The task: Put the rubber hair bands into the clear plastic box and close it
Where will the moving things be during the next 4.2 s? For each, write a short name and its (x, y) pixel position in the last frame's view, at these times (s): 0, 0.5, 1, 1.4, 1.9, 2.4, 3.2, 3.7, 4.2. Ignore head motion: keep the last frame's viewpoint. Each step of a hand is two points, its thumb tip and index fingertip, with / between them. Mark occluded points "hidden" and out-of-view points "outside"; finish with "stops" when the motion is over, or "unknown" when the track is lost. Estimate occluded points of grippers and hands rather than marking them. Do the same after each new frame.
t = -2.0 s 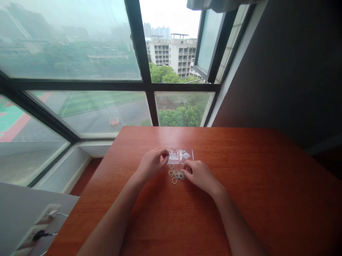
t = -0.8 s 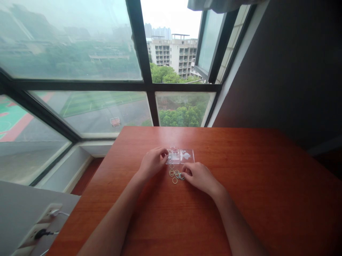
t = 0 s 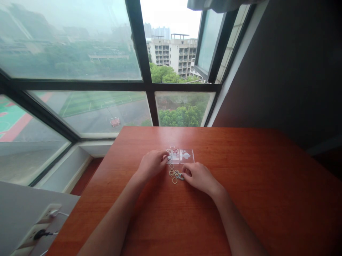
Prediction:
green rubber hair band: (182, 176) (183, 173) (180, 163) (172, 159) hidden hidden hidden hidden hidden
green rubber hair band: hidden hidden hidden (180, 175) (180, 175) (181, 173) (181, 165) (179, 165) (168, 157)
left hand: (166, 158)/(169, 157) (166, 160)/(167, 162) (177, 163)/(178, 165) (171, 160)/(172, 163) (166, 159)/(167, 161) (166, 157)/(168, 158) (178, 165)/(178, 167) (175, 166)/(176, 168) (165, 158)/(166, 160)
right hand: (185, 174)/(184, 176) (185, 173)/(185, 175) (184, 166)/(184, 167) (184, 166)/(183, 166) (184, 173)/(183, 175) (184, 172)/(184, 174) (184, 166)/(183, 166) (183, 165)/(183, 166) (184, 169)/(182, 170)

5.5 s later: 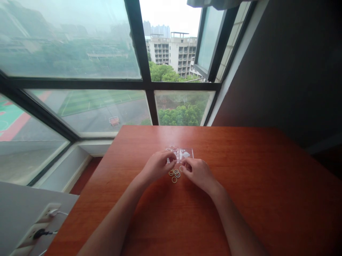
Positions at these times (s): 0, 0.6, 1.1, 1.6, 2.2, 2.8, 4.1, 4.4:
green rubber hair band: (181, 169) (171, 158) hidden hidden hidden hidden hidden hidden
green rubber hair band: (177, 175) (177, 175) (177, 175) (178, 176) (180, 165) (168, 157) hidden hidden
green rubber hair band: hidden hidden hidden hidden hidden (176, 173) (179, 173) (179, 163)
left hand: (174, 162)/(175, 164) (169, 160)/(170, 162) (164, 157)/(166, 158) (165, 157)/(167, 158) (178, 166)/(177, 168) (166, 157)/(166, 158) (166, 157)/(167, 158) (177, 163)/(176, 166)
right hand: (183, 167)/(182, 167) (183, 167)/(182, 168) (182, 173)/(182, 175) (182, 175)/(180, 176) (181, 165)/(181, 165) (182, 171)/(177, 172) (182, 171)/(183, 173) (181, 164)/(181, 164)

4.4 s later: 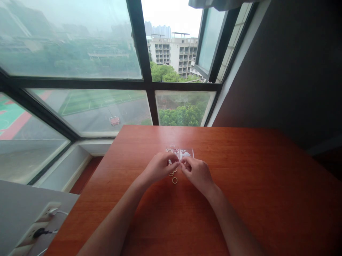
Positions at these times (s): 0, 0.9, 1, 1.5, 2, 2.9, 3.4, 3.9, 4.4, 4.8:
green rubber hair band: (180, 164) (169, 157) hidden hidden hidden hidden hidden hidden hidden hidden
yellow rubber hair band: hidden hidden (176, 174) (178, 176) (178, 174) (175, 166) hidden hidden hidden hidden
yellow rubber hair band: (171, 171) (171, 171) (171, 171) (171, 171) (171, 171) (171, 171) (174, 172) (180, 163) (179, 163) (175, 157)
left hand: (178, 164)/(177, 166) (166, 156)/(166, 157) (165, 156)/(166, 157) (173, 161)/(175, 161) (173, 162)/(175, 163) (171, 158)/(173, 159) (168, 157)/(171, 157) (178, 163)/(178, 164) (176, 163)/(177, 165) (171, 157)/(173, 158)
right hand: (182, 165)/(182, 164) (178, 172)/(176, 173) (179, 173)/(178, 173) (182, 168)/(180, 169) (180, 171)/(181, 173) (178, 171)/(176, 172) (177, 174)/(177, 175) (182, 165)/(181, 165) (183, 164)/(181, 164) (181, 167)/(179, 167)

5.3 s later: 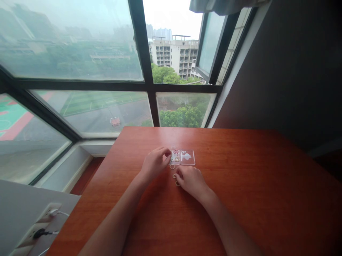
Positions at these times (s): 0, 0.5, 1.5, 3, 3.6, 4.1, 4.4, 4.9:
yellow rubber hair band: (177, 183) (177, 183) (178, 183) (179, 173) (181, 164) hidden hidden hidden
yellow rubber hair band: (175, 176) (177, 161) hidden hidden hidden hidden hidden hidden
left hand: (169, 157)/(171, 157) (175, 161)/(177, 162) (171, 160)/(173, 160) (170, 158)/(172, 158) (177, 164)/(178, 166) (172, 159)/(173, 161) (169, 155)/(170, 152) (173, 166)/(172, 148)
right hand: (178, 174)/(178, 176) (181, 168)/(181, 169) (180, 181)/(179, 182) (181, 173)/(183, 175) (183, 167)/(182, 167) (187, 163)/(185, 162) (193, 160)/(191, 158) (190, 160)/(192, 152)

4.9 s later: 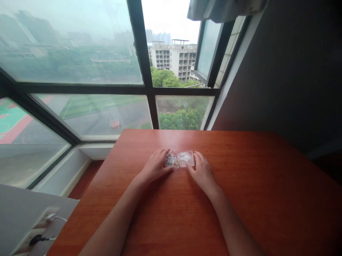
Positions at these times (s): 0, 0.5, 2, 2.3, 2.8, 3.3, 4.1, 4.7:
clear plastic box: (179, 160) (178, 161) (181, 163) (182, 164) (182, 164) (182, 164) (181, 164) (195, 156)
left hand: (173, 169)/(172, 151) (178, 169)/(176, 151) (178, 173)/(180, 154) (178, 173)/(181, 155) (178, 173)/(182, 156) (177, 173)/(182, 156) (177, 173)/(182, 156) (175, 168)/(180, 154)
right hand: (189, 163)/(191, 154) (182, 167)/(179, 160) (180, 171)/(181, 157) (179, 171)/(179, 157) (178, 172)/(178, 158) (179, 171)/(176, 160) (178, 172)/(178, 156) (194, 161)/(193, 148)

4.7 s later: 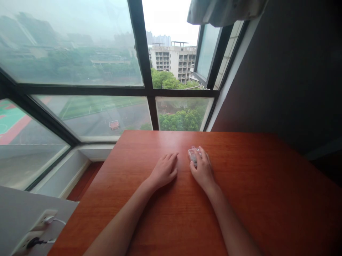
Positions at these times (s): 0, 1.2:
clear plastic box: (195, 157) (213, 155)
left hand: (175, 169)/(180, 155) (178, 167)/(182, 164)
right hand: (194, 162)/(193, 149) (182, 168)/(181, 173)

